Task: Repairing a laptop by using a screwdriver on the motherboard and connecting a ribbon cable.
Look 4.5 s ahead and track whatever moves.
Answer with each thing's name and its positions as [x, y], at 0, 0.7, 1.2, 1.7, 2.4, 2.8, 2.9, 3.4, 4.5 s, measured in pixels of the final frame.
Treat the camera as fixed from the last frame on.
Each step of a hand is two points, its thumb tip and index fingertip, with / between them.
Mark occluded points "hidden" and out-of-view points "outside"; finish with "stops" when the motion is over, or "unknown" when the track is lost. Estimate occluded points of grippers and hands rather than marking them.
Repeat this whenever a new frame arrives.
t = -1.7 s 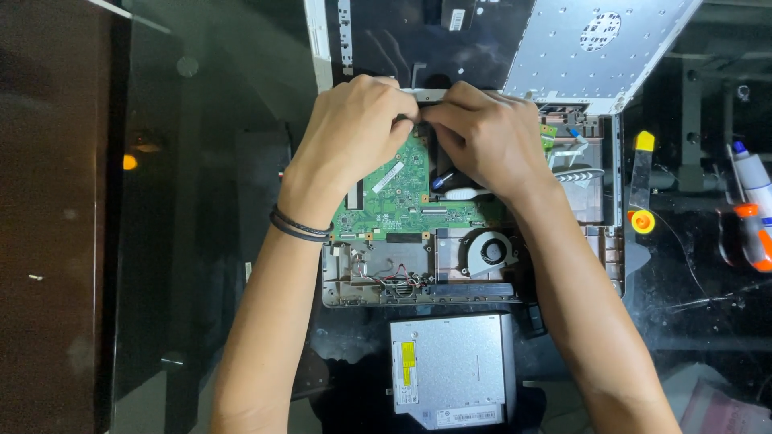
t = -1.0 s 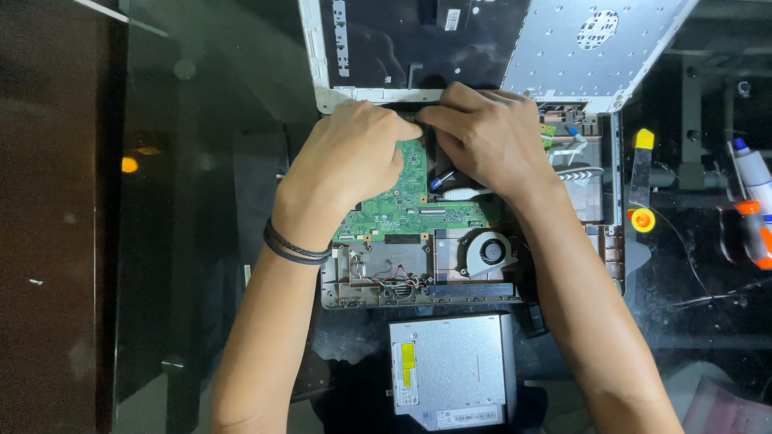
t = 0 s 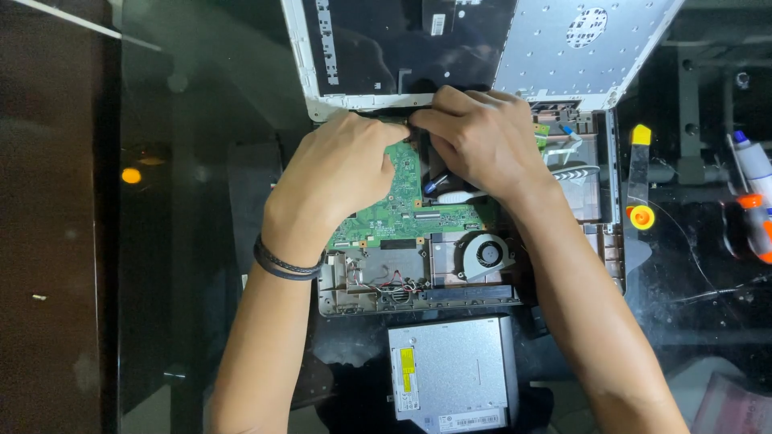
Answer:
left hand: [379, 154]/[400, 146] [386, 166]/[408, 142] [391, 175]/[403, 148] [393, 173]/[407, 143] [390, 171]/[405, 141] [382, 163]/[405, 127] [380, 162]/[402, 138] [387, 171]/[407, 124] [387, 173]/[412, 133]

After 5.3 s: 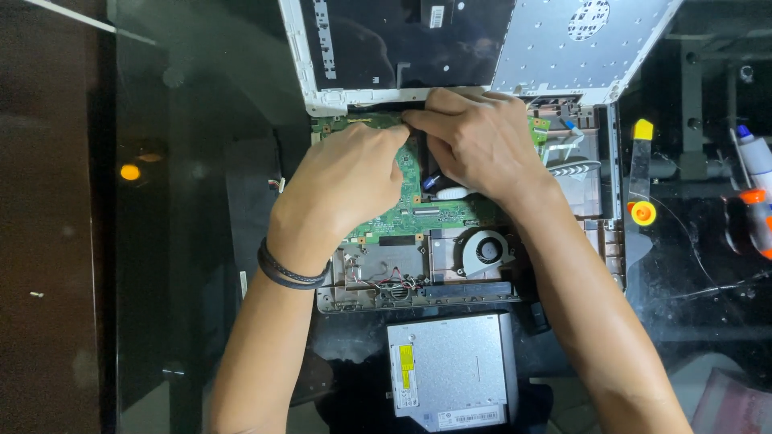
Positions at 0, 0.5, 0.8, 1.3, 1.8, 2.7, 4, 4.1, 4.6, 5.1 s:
left hand: [383, 161]/[400, 139] [379, 131]/[390, 127] [383, 125]/[389, 120] [382, 124]/[383, 129] [387, 121]/[390, 121] [401, 111]/[398, 119] [409, 118]/[398, 123] [408, 115]/[397, 119] [403, 109]/[390, 118] [383, 111]/[384, 132]
right hand: [430, 121]/[410, 126] [421, 111]/[409, 122] [419, 104]/[413, 116] [406, 123]/[409, 125] [427, 110]/[410, 114] [422, 110]/[416, 108] [422, 114]/[423, 106] [418, 114]/[422, 112] [412, 119]/[414, 118] [424, 110]/[414, 117]

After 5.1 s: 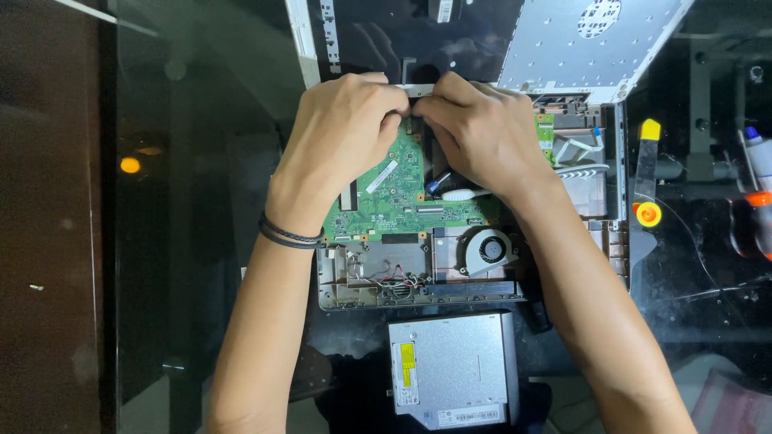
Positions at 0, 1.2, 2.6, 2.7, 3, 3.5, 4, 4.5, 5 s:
left hand: [389, 106]/[389, 128] [387, 106]/[391, 118] [388, 106]/[391, 139] [390, 105]/[389, 139] [395, 106]/[397, 125] [396, 107]/[395, 124] [392, 105]/[389, 137] [392, 106]/[392, 137] [386, 112]/[396, 145]
right hand: [431, 106]/[421, 113] [432, 107]/[425, 118] [444, 114]/[415, 117] [446, 116]/[414, 116] [447, 109]/[420, 107] [443, 89]/[435, 107] [436, 91]/[437, 109] stops

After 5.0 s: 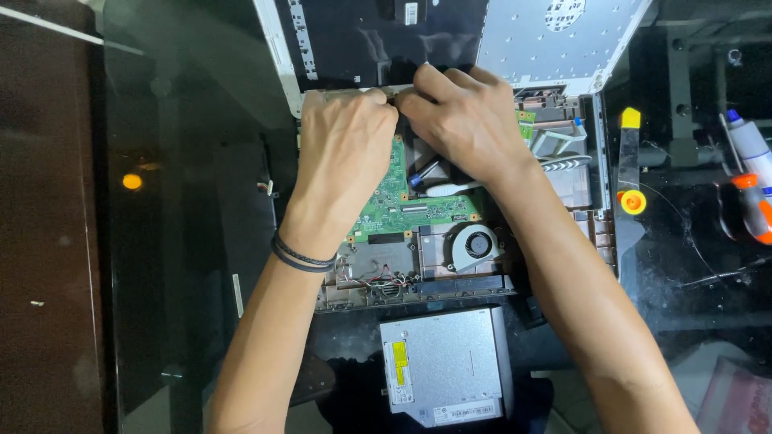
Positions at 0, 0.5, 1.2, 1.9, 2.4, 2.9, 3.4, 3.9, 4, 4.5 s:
left hand: [365, 115]/[375, 147] [372, 119]/[380, 152] [368, 116]/[370, 144] [368, 112]/[371, 140] [368, 113]/[369, 145] [371, 112]/[382, 123] [372, 110]/[381, 118] [370, 110]/[382, 118] [372, 110]/[382, 119] [368, 111]/[373, 129]
right hand: [413, 88]/[418, 109] [407, 91]/[416, 109] [406, 91]/[419, 111] [406, 93]/[412, 109] [407, 91]/[410, 108] [409, 93]/[409, 106] [408, 95]/[400, 111] [417, 96]/[399, 108] stops

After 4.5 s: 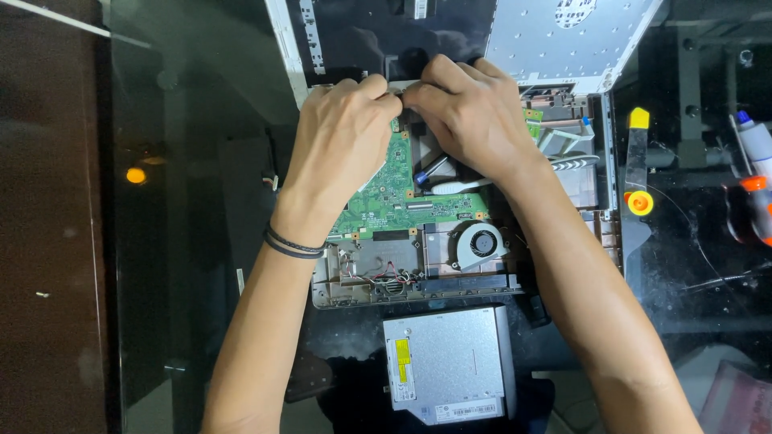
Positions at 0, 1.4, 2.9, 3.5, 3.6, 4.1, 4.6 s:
left hand: [375, 108]/[380, 126] [381, 118]/[383, 140] [396, 117]/[391, 106] [398, 105]/[390, 111] [390, 103]/[387, 112] [374, 101]/[372, 119] [374, 102]/[372, 118]
right hand: [413, 92]/[409, 102] [414, 90]/[424, 102] [433, 95]/[411, 102] [408, 109]/[408, 105] [406, 110]/[406, 109] [408, 102]/[399, 108] [409, 99]/[399, 106]

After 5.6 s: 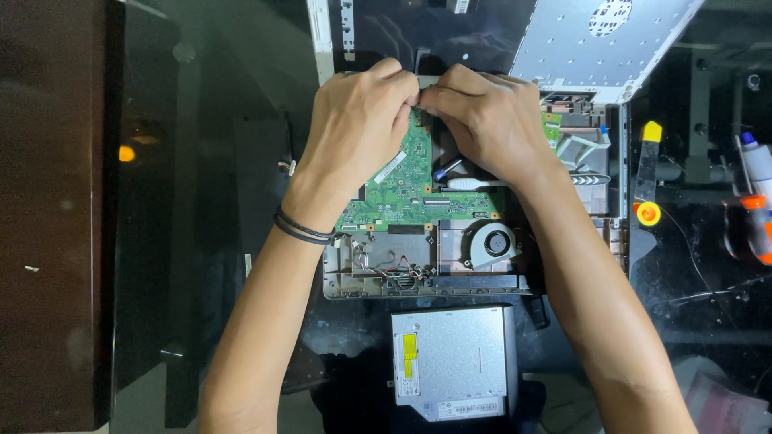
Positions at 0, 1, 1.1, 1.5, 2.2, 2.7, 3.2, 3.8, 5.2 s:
left hand: [400, 95]/[398, 111] [401, 96]/[399, 111] [401, 96]/[397, 113] [403, 99]/[401, 107] [397, 111]/[408, 110] [401, 110]/[407, 114] [409, 106]/[422, 112] [407, 115]/[418, 116] [409, 123]/[423, 119]
right hand: [442, 93]/[421, 104] [447, 95]/[424, 104] [448, 95]/[424, 104] [448, 92]/[424, 103] [436, 100]/[431, 117] [458, 92]/[443, 103] [489, 73]/[462, 73] [503, 63]/[485, 59] [456, 114]/[452, 120]

